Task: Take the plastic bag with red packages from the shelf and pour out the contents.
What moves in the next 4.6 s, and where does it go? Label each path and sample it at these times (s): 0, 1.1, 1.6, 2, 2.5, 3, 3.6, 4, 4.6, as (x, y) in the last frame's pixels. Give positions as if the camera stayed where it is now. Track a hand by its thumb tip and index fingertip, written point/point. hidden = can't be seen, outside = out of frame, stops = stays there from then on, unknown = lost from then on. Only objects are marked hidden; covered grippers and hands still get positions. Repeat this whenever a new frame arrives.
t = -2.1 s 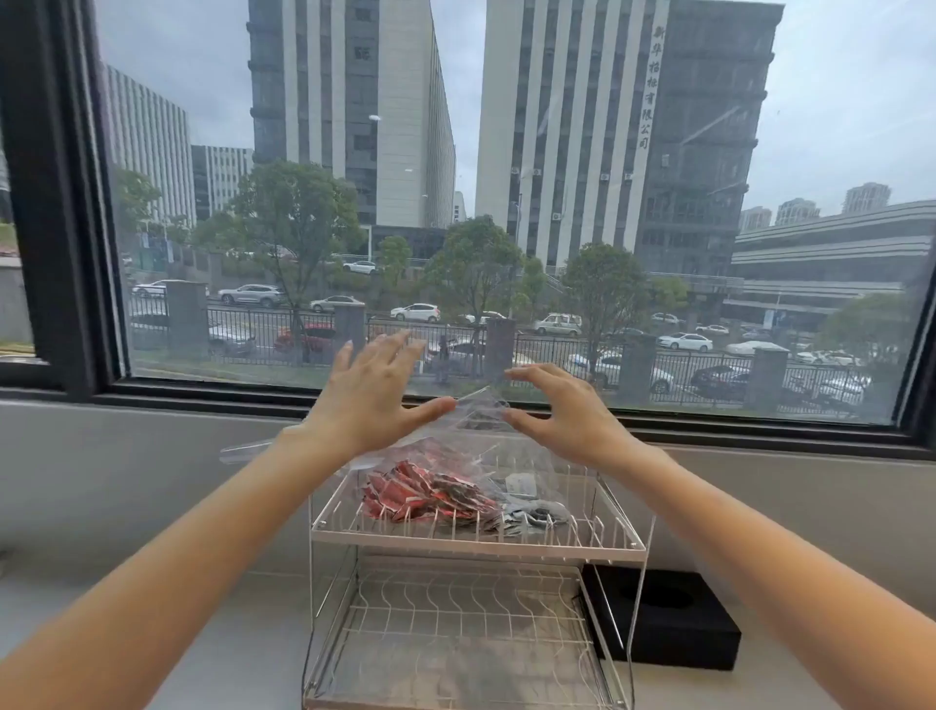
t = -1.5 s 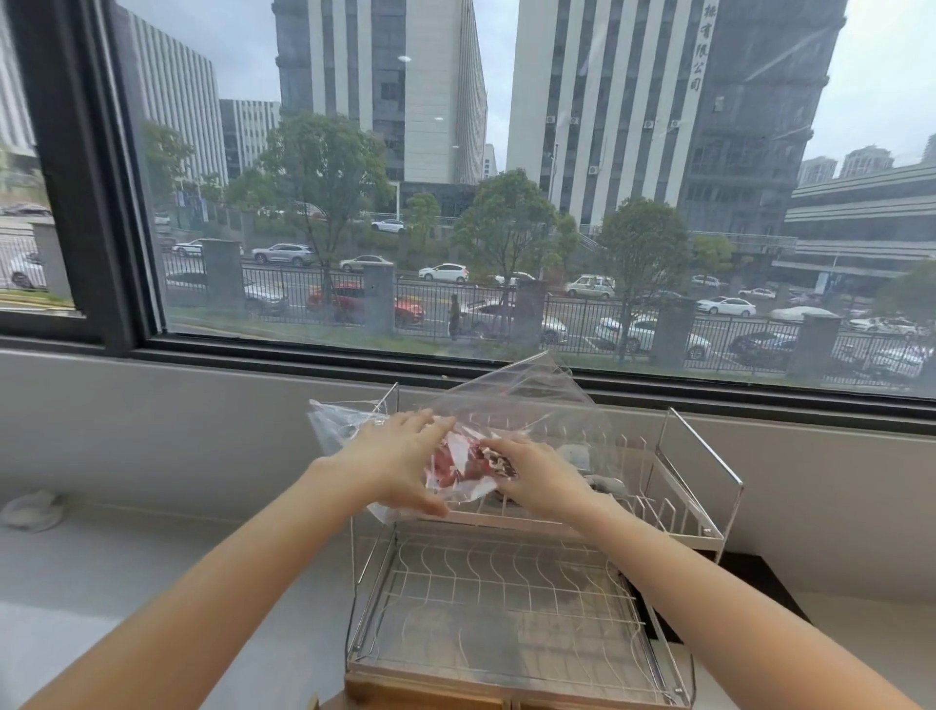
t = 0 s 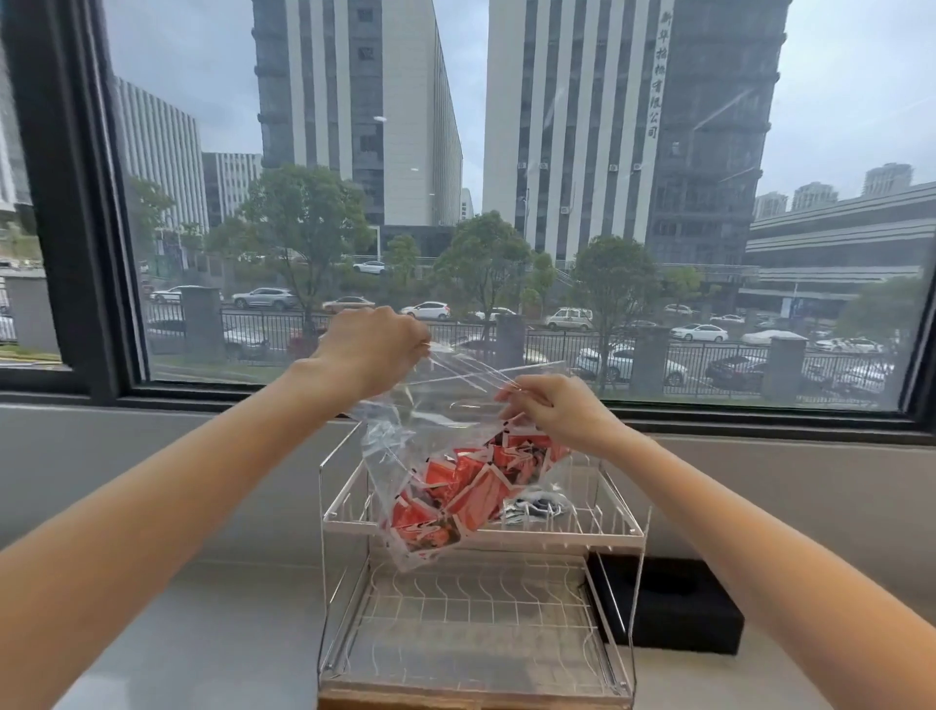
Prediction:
clear plastic zip bag: (456, 457) outside outside outside outside outside outside outside outside
bunch of red packages: (465, 490) outside outside outside outside outside outside outside outside
left hand: (432, 343)/(423, 348) (594, 656)/(571, 649) (530, 684)/(513, 675) (513, 686)/(501, 675) (419, 677)/(420, 668) (453, 671)/(456, 657) (445, 699)/(449, 687) (478, 709)/(489, 695) outside
right hand: (512, 400)/(497, 404) (539, 697)/(525, 664) outside/(576, 671) (636, 668)/(624, 664) (652, 655)/(639, 648) (627, 558)/(609, 544) (521, 655)/(510, 674) (478, 678)/outside outside

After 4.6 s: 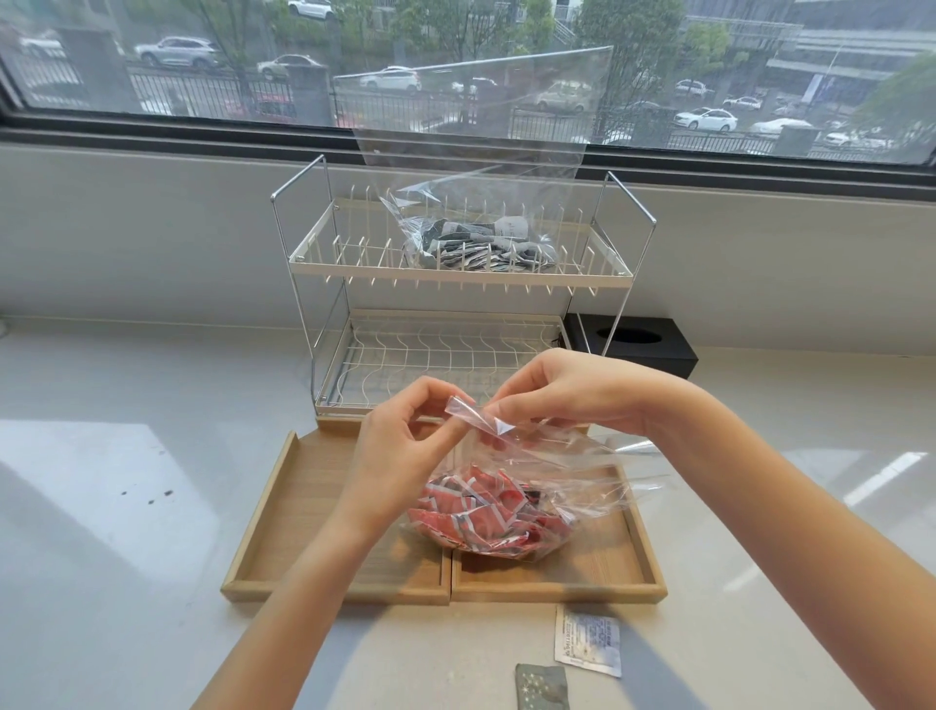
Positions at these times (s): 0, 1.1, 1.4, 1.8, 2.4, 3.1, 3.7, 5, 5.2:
clear plastic zip bag: (509, 480) (508, 456) (513, 452) (513, 440) (518, 425) (527, 423) (513, 416) (472, 430) (478, 430)
left hand: (483, 415)/(476, 404) (465, 400)/(478, 392) (457, 395)/(471, 392) (449, 389)/(462, 380) (439, 371)/(455, 367) (420, 358)/(433, 349) (413, 341)/(426, 337) (452, 530)/(423, 484) (456, 528)/(427, 507)
right hand: (487, 414)/(489, 437) (522, 338)/(499, 365) (553, 356)/(553, 372) (573, 377)/(559, 398) (609, 347)/(593, 377) (673, 271)/(669, 260) (539, 525)/(550, 466) (517, 534)/(534, 500) (542, 515)/(563, 496)

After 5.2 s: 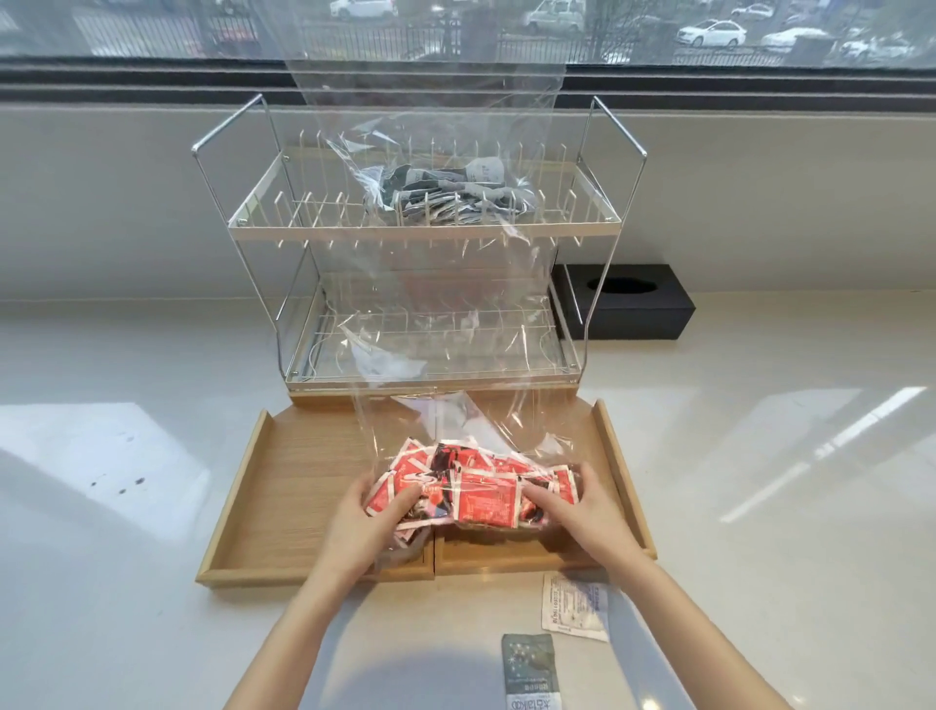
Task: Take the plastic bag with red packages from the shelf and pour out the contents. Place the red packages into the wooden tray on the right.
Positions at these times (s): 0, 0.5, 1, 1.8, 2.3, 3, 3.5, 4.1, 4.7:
clear plastic zip bag: (456, 403) (525, 454) (545, 453) (567, 441) (574, 420) (577, 411) (582, 370) (557, 274) (501, 404)
bunch of red packages: (468, 487) (521, 511) (530, 479) (541, 447) (540, 421) (536, 442) (536, 440) (542, 464) (542, 464)
left hand: (435, 508)/(405, 486) (475, 522)/(474, 510) (479, 472)/(484, 474) (489, 431)/(502, 438) (484, 399)/(493, 405) (468, 359)/(452, 356) (443, 288)/(465, 276) (402, 169)/(424, 133) (375, 413)/(382, 398)
right hand: (526, 488)/(549, 465) (611, 484)/(611, 489) (636, 447)/(622, 459) (661, 404)/(645, 426) (677, 363)/(655, 387) (695, 341)/(687, 348) (715, 294)/(709, 284) (706, 185)/(702, 145) (618, 441)/(604, 371)

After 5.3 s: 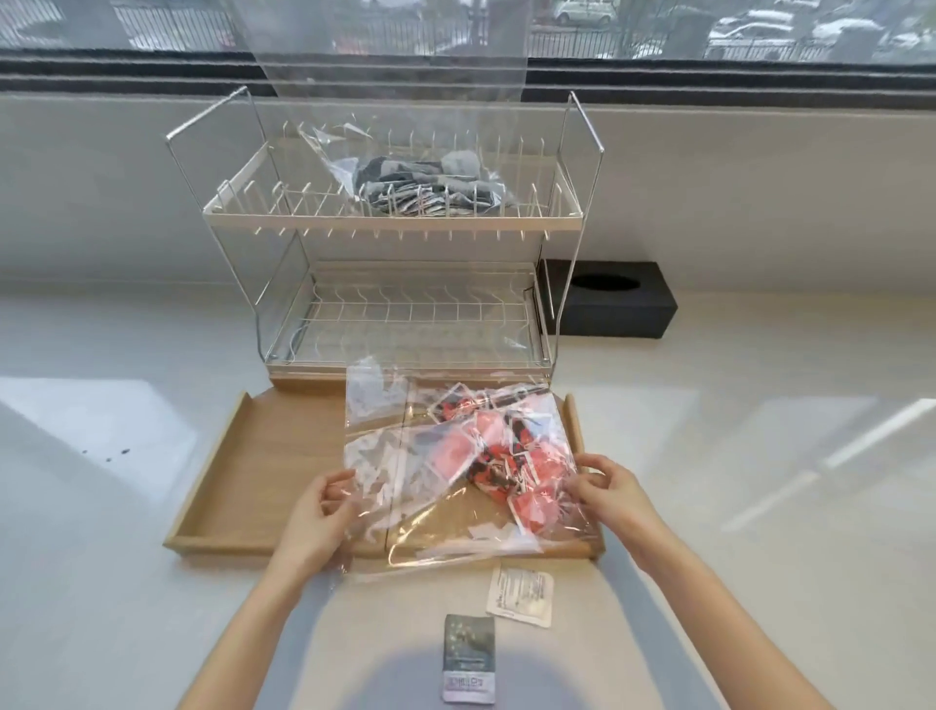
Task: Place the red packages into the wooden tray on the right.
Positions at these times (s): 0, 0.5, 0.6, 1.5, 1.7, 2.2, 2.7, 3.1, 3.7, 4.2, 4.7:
clear plastic zip bag: (456, 468) (465, 477) (465, 476) (475, 458) (475, 461) (487, 452) (493, 440) (572, 419) (663, 426) (646, 399) (654, 404)
left hand: (356, 501)/(354, 475) (355, 477)/(341, 451) (359, 461)/(346, 440) (365, 418)/(371, 411) (361, 414)/(361, 379) (371, 418)/(376, 372) (368, 386)/(373, 386) (447, 354)/(436, 343) (599, 383)/(575, 345) (624, 377)/(590, 329) (633, 383)/(611, 352)
right hand: (561, 484)/(565, 463) (587, 464)/(581, 460) (584, 442)/(581, 437) (571, 410)/(572, 378) (586, 407)/(583, 379) (610, 385)/(603, 358) (623, 374)/(624, 380) (719, 330)/(745, 327) (752, 364)/(750, 347) (690, 364)/(703, 339) (649, 386)/(656, 355)

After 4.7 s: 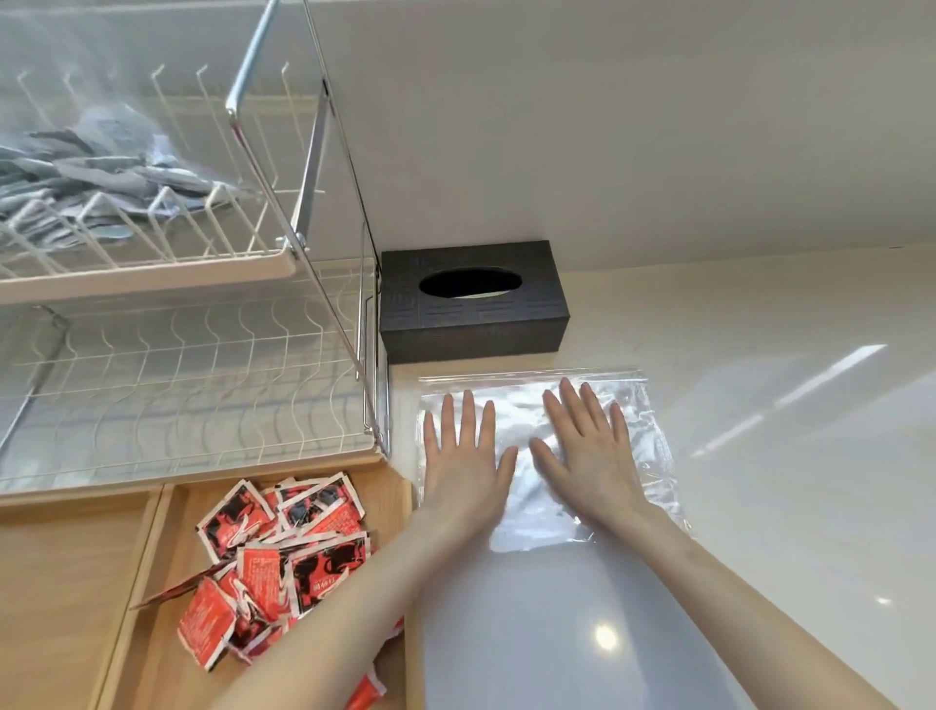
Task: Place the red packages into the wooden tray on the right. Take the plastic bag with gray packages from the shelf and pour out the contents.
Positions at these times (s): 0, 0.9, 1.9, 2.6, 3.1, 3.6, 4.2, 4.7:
clear plastic bag of gray packages: (88, 161) (88, 161) (88, 161) (88, 161) (31, 107) (70, 87) outside (44, 526)
left hand: (510, 437)/(483, 388) (443, 496)/(418, 427) outside/(91, 605) outside outside outside unknown
right hand: (536, 434)/(548, 383) (494, 482)/(509, 408) outside/(268, 588) outside/(7, 271) outside (120, 11)/(109, 6) unknown

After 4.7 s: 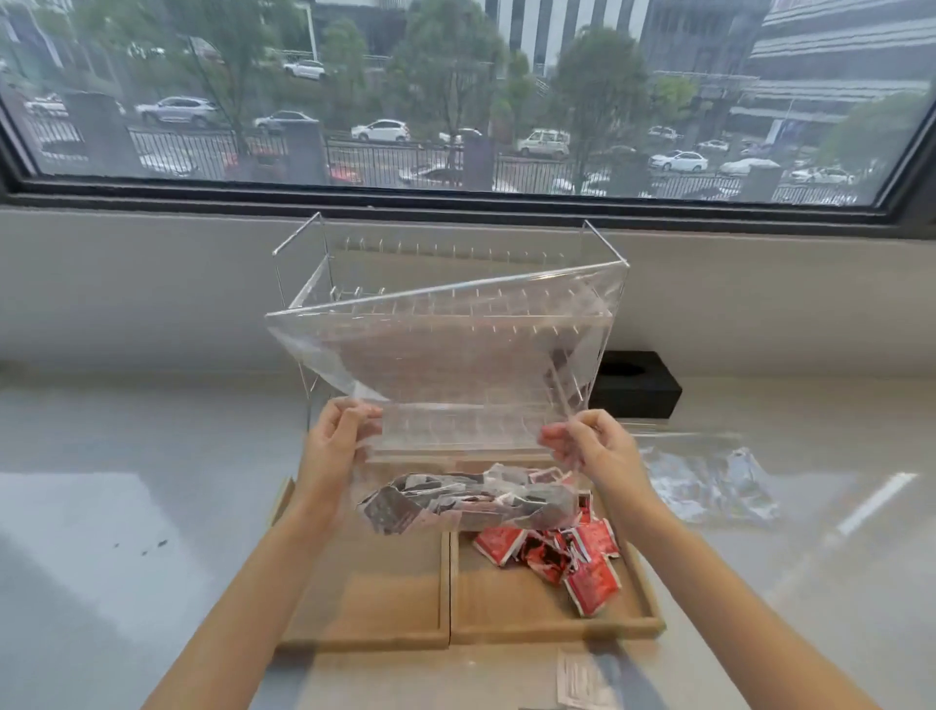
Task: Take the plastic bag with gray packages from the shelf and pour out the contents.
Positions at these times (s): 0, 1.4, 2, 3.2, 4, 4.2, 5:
clear plastic bag of gray packages: (461, 439) (452, 519) (457, 525) (457, 515) (456, 509) stops
left hand: (367, 408)/(370, 411) (427, 409)/(440, 401) (440, 418)/(439, 404) (413, 411)/(418, 411) (397, 404)/(402, 406) (397, 404)/(402, 407) (371, 396)/(377, 394)
right hand: (566, 420)/(559, 427) (431, 404)/(420, 428) (444, 418)/(438, 424) (495, 331)/(483, 350) (528, 339)/(512, 357) (543, 378)/(563, 406) (578, 291)/(573, 273)

